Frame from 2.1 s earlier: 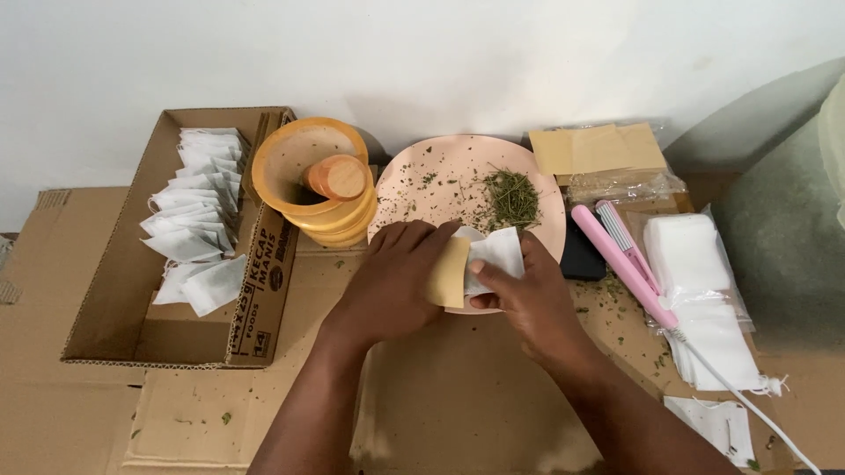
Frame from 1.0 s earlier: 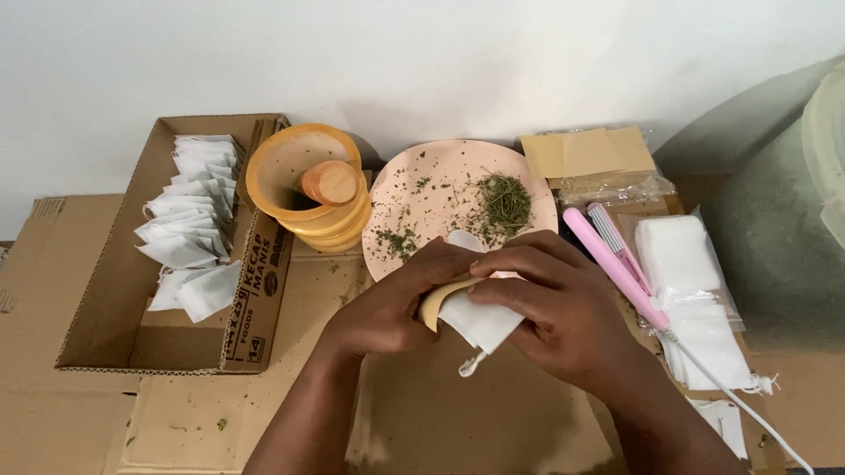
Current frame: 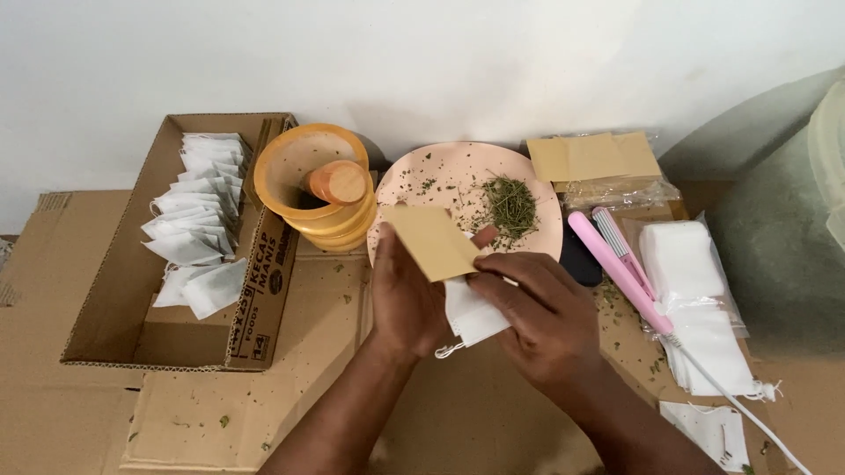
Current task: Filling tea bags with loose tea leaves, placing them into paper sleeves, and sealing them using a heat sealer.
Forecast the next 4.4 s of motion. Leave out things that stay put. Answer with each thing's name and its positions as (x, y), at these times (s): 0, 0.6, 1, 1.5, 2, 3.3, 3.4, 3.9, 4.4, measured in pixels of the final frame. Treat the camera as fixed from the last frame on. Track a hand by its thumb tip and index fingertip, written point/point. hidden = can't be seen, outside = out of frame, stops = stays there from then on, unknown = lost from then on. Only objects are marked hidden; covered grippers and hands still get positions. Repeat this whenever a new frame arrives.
white drawstring tea bag: (473, 310) (462, 305) (468, 303) (452, 312) (451, 300) hidden hidden hidden hidden
left hand: (382, 223)/(445, 211) (418, 221)/(418, 192) (423, 220)/(427, 196) (415, 215)/(427, 191) (400, 213)/(426, 193) (401, 213)/(423, 212) (400, 217)/(423, 215) (406, 216)/(426, 211) (402, 214)/(426, 207)
right hand: (504, 290)/(476, 278) (460, 329)/(465, 279) (463, 336)/(465, 260) (447, 335)/(462, 302) (448, 340)/(459, 275) (466, 304)/(462, 282) (468, 304)/(461, 288) (480, 294)/(470, 278) (481, 294)/(455, 259)

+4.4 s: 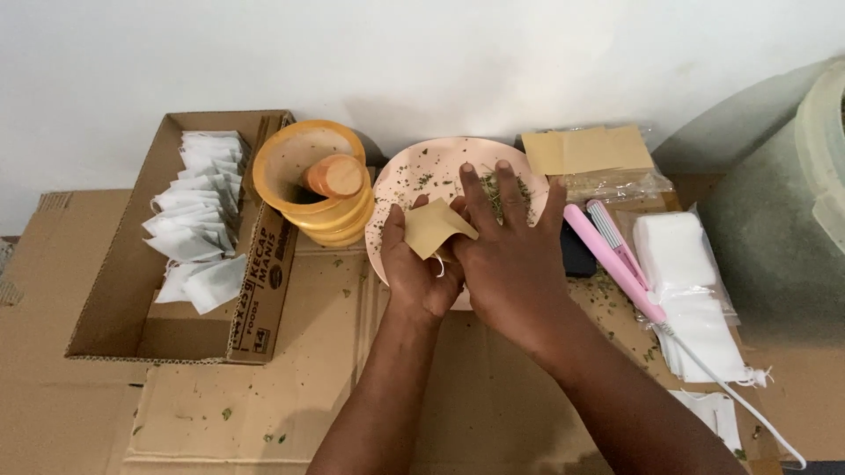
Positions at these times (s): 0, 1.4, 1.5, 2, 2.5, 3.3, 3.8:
right hand: (475, 284)/(449, 250) (456, 261)/(457, 253) (458, 256)/(456, 257) (476, 237)/(472, 234) (455, 267)/(454, 245) (470, 278)/(466, 262) (440, 278)/(465, 265)

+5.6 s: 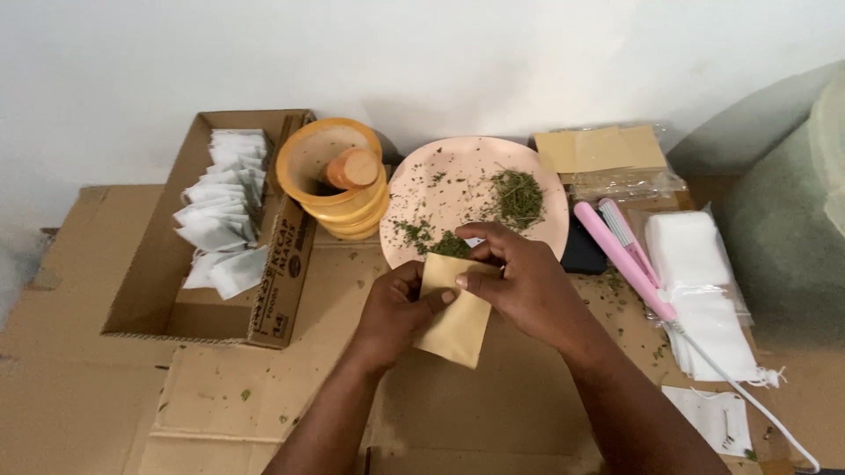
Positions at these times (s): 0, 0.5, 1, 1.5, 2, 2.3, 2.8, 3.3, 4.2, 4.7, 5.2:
tan paper sleeve: (456, 310) (452, 302) (451, 299) (454, 295) (449, 294) (448, 295) (447, 296) (457, 305) stops
pink heat sealer: (625, 259) (625, 259) (625, 259) (625, 259) (625, 259) (625, 259) (623, 256) (541, 265) (503, 282) stops
left hand: (460, 293)/(452, 279) (443, 262)/(446, 269) (425, 261)/(435, 271) (428, 262)/(431, 276) (421, 259)/(430, 274) (418, 260)/(428, 275) (425, 259)/(406, 287) (430, 269)/(437, 286) (440, 266)/(450, 281) stops
right hand: (465, 271)/(458, 224) (470, 267)/(469, 237) (475, 263)/(470, 257) (481, 255)/(478, 253) (476, 258)/(473, 257) (530, 243)/(523, 226) (602, 266)/(629, 242) (527, 283)/(522, 237) (500, 305)/(490, 267) (495, 297)/(483, 268) (497, 294)/(488, 268)

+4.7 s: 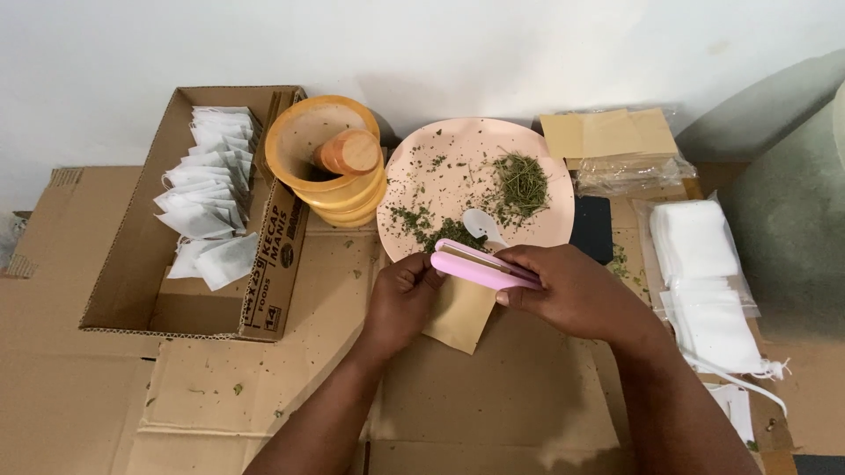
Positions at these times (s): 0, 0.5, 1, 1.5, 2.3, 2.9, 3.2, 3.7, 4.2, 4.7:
tan paper sleeve: (463, 305) (463, 302) (463, 302) (463, 301) (475, 276) stops
pink heat sealer: (504, 273) (504, 272) (504, 272) (504, 270) (517, 252) stops
left hand: (442, 261)/(450, 273) (444, 260)/(452, 273) (440, 261)/(449, 273) (441, 260)/(450, 268) (464, 280)/(458, 264) stops
right hand: (501, 290)/(487, 259) (503, 287)/(492, 259) (501, 285)/(490, 257) (500, 286)/(489, 260) (524, 268)/(510, 243) stops

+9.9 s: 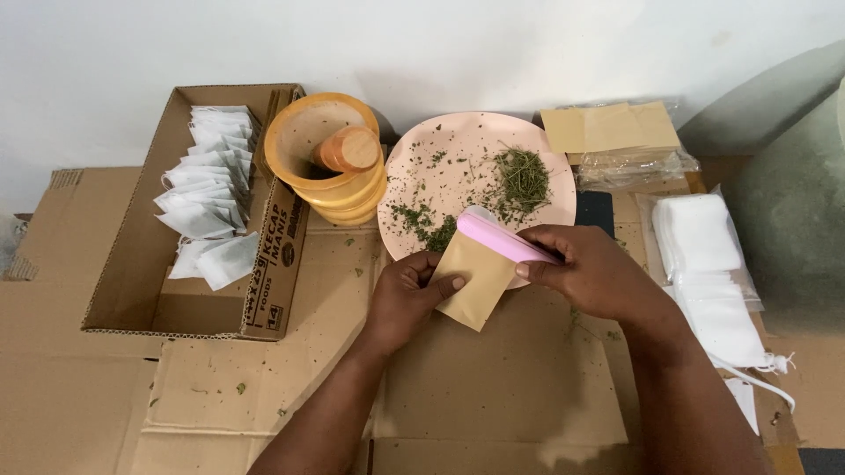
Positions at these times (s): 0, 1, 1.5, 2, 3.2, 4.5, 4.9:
pink heat sealer: (519, 247) (519, 246) (519, 245) (520, 246) (520, 246) (519, 245) (593, 199)
right hand: (525, 262)/(511, 235) (525, 261)/(513, 238) (527, 261)/(515, 236) (525, 263)/(512, 236) (526, 263)/(512, 235) (526, 261)/(512, 233) (577, 231)/(589, 188)

